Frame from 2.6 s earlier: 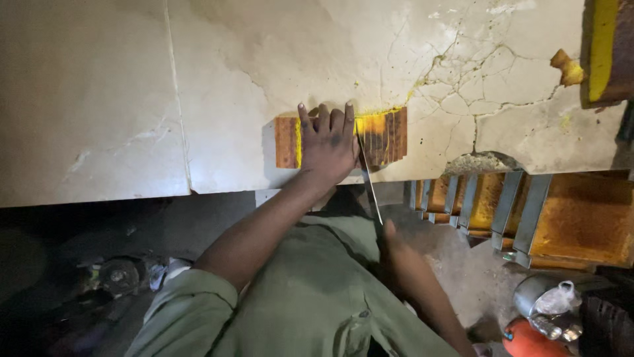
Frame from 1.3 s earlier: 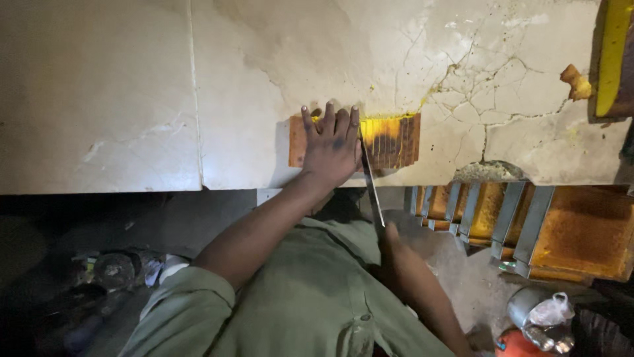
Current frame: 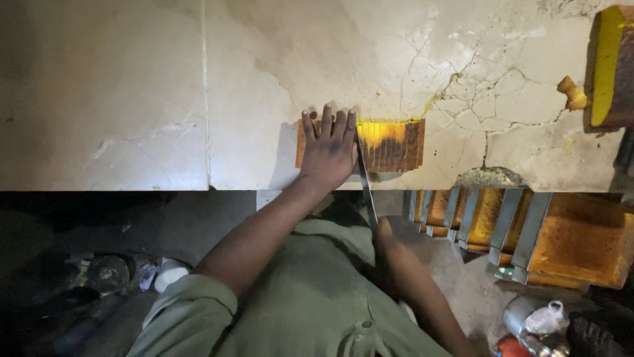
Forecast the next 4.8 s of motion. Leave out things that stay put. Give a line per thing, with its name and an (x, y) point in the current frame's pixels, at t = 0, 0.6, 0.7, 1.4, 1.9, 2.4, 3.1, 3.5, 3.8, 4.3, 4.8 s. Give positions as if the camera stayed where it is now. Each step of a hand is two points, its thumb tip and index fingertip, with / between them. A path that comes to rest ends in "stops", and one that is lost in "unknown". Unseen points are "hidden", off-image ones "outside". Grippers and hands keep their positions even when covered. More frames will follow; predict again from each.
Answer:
long knife: (368, 193) (353, 119) (353, 151) (352, 112) (350, 135) (353, 194) (353, 198) (336, 107) (353, 200) (334, 110) (337, 181)
left hand: (354, 147)/(349, 113) (347, 139)/(342, 107) (345, 140)/(341, 107) (345, 142)/(342, 108) (342, 147)/(340, 110) (340, 144)/(338, 110) (336, 143)/(331, 110) (332, 141)/(325, 104) (332, 142)/(327, 106) (324, 139)/(320, 100) (324, 142)/(319, 105)
right hand: (374, 253)/(381, 217) (343, 177)/(359, 142) (350, 217)/(365, 181) (348, 186)/(359, 154) (346, 203)/(360, 169) (353, 256)/(360, 218) (348, 250)/(357, 209) (332, 177)/(351, 137) (347, 251)/(363, 216) (330, 182)/(345, 140) (336, 221)/(339, 220)

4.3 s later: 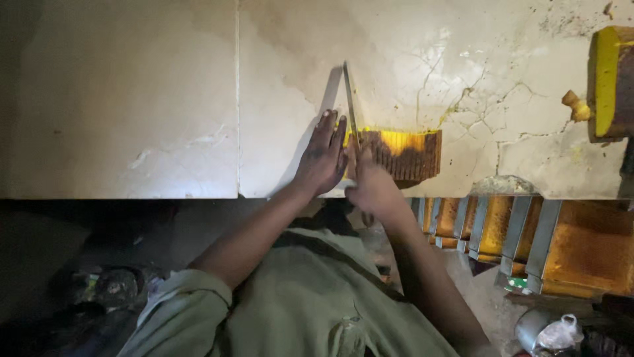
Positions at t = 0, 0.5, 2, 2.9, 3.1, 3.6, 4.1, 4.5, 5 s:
long knife: (354, 124) (355, 191) (351, 203) (334, 167) (339, 145) (448, 151) (401, 84) outside (311, 37)
yellow cake loaf with brown top: (384, 155) (383, 155) (380, 155) (381, 156) (381, 155) (383, 154) (327, 108) outside outside
left hand: (345, 151)/(342, 115) (346, 153)/(342, 119) (337, 152)/(334, 118) (330, 153)/(327, 119) (325, 145)/(317, 115) (331, 186)/(318, 149) (293, 141)/(278, 99) (139, 13)/outside (146, 28)/outside
right hand: (350, 192)/(364, 152) (355, 230)/(357, 229) (347, 261)/(354, 241) (326, 223)/(342, 194) (340, 210)/(350, 193) (444, 199)/(450, 191) (387, 135)/(392, 126) (233, 3)/outside (345, 58)/(341, 49)

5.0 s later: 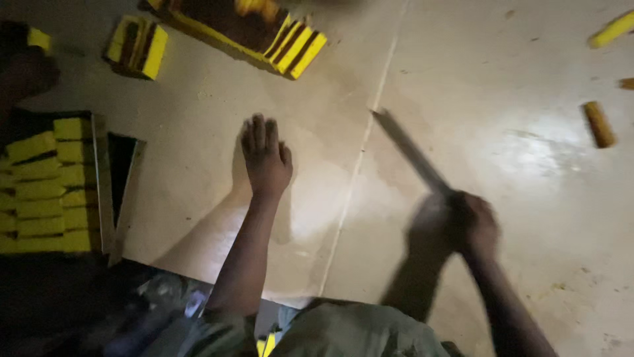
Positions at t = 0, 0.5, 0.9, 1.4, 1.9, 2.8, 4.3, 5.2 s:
long knife: (426, 171) outside outside outside outside outside (518, 250) (482, 333)
dark-topped cake loaf with yellow crack: outside outside outside outside outside (456, 253) (467, 250) (474, 254)
left hand: (285, 142)/(271, 115) (416, 327)/(411, 293) outside outside outside (456, 294)/(431, 256) (479, 325)/(495, 293) (485, 321)/(500, 293)
right hand: (457, 203)/(454, 191) outside outside outside outside outside (492, 293)/(505, 287) outside

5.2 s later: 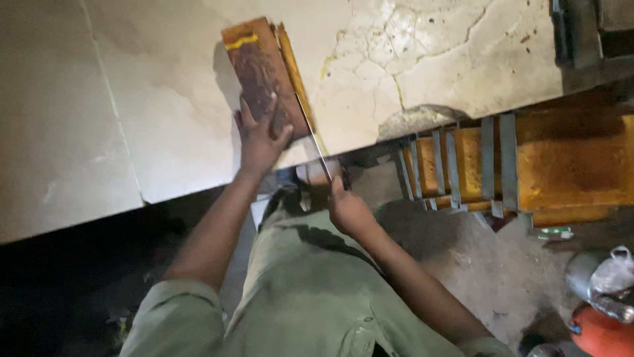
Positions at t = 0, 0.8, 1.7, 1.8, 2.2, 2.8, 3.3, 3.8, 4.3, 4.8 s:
long knife: (317, 149) (294, 128) (355, 109) (351, 120) (338, 110) (305, 124) (298, 105) (296, 116) (290, 117) (280, 117)
dark-topped cake loaf with yellow crack: (265, 84) outside (281, 134) (278, 136) (280, 131) (287, 132) stops
long thin crust strip: (292, 69) (317, 69) hidden hidden hidden hidden hidden hidden hidden hidden
left hand: (294, 129)/(277, 92) (223, 27)/outside (320, 147)/(320, 93) (315, 154)/(314, 99) (261, 167)/(224, 116) (271, 150)/(259, 117) stops
right hand: (330, 197)/(336, 176) (338, 140)/(333, 117) (370, 152)/(375, 149) (370, 165)/(377, 158) (352, 157)/(356, 139) (319, 173)/(321, 144) (309, 152)/(312, 124) (310, 164)/(313, 136) (304, 167)/(306, 140) (297, 167)/(296, 140)

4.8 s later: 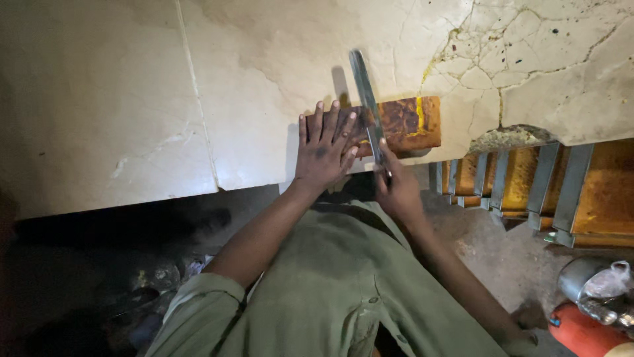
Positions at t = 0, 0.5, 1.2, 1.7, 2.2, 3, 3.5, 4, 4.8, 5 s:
long knife: (371, 114) (358, 120) (338, 124) (385, 132) (363, 119) (350, 123) (345, 129) (344, 156) (483, 111) (450, 129)
dark-topped cake loaf with yellow crack: (372, 128) (372, 129) (372, 130) (369, 130) (373, 129) (371, 128) (368, 130) (367, 133) (386, 127) (390, 127)
dark burnt crust shaving: hidden hidden (333, 121) (595, 11) stops
small brown crust shaving: hidden hidden hidden hidden hidden hidden hidden (331, 123) outside hidden
left hand: (354, 148)/(351, 113) (356, 148)/(353, 113) (339, 139)/(330, 106) (341, 136)/(329, 101) (342, 137)/(336, 102) (345, 136)/(343, 104) (342, 135)/(341, 102) (338, 133)/(338, 101) (391, 137)/(379, 96) (418, 150)/(426, 89)
right hand: (379, 170)/(384, 142) (371, 176)/(375, 148) (363, 169)/(359, 145) (395, 185)/(401, 160) (374, 176)/(379, 150) (359, 176)/(364, 153) (355, 180)/(359, 155) (360, 189)/(360, 167) (488, 150)/(480, 138) (460, 178)/(464, 165)

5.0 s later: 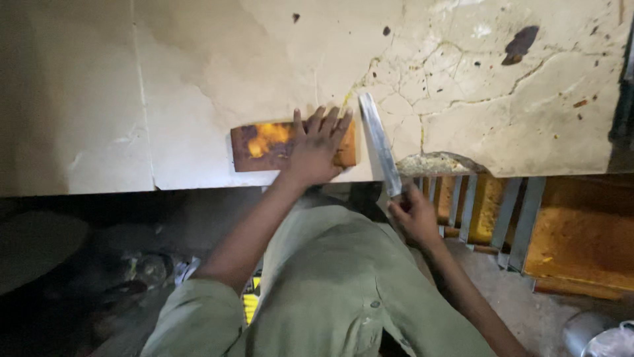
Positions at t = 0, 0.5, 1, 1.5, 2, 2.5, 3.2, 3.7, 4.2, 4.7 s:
long knife: (383, 154) (351, 145) (357, 195) (396, 169) (418, 153) (365, 167) (358, 195) (337, 120) (347, 141) (339, 150)
dark-topped cake loaf with yellow crack: (293, 145) (284, 152) (281, 151) (288, 153) (288, 153) (277, 153) stops
yellow cake end slice: hidden hidden (352, 149) (364, 87) hidden hidden hidden (379, 29) hidden hidden
left hand: (344, 171)/(347, 114) (342, 154)/(338, 121) (347, 154)/(343, 120) (351, 139)/(366, 115) (468, 319)/(512, 310) (339, 140)/(332, 115) (340, 150)/(335, 124) (333, 146)/(328, 119) (336, 148)/(329, 121) (332, 149)/(327, 124)
right hand: (391, 202)/(396, 190) (356, 199)/(365, 177) (358, 252)/(366, 236) (382, 223)/(402, 207) (407, 210)/(420, 200) (370, 227)/(377, 206) (353, 256)/(370, 228) (336, 183)/(351, 158) (348, 206)/(359, 175) (339, 223)/(352, 189)

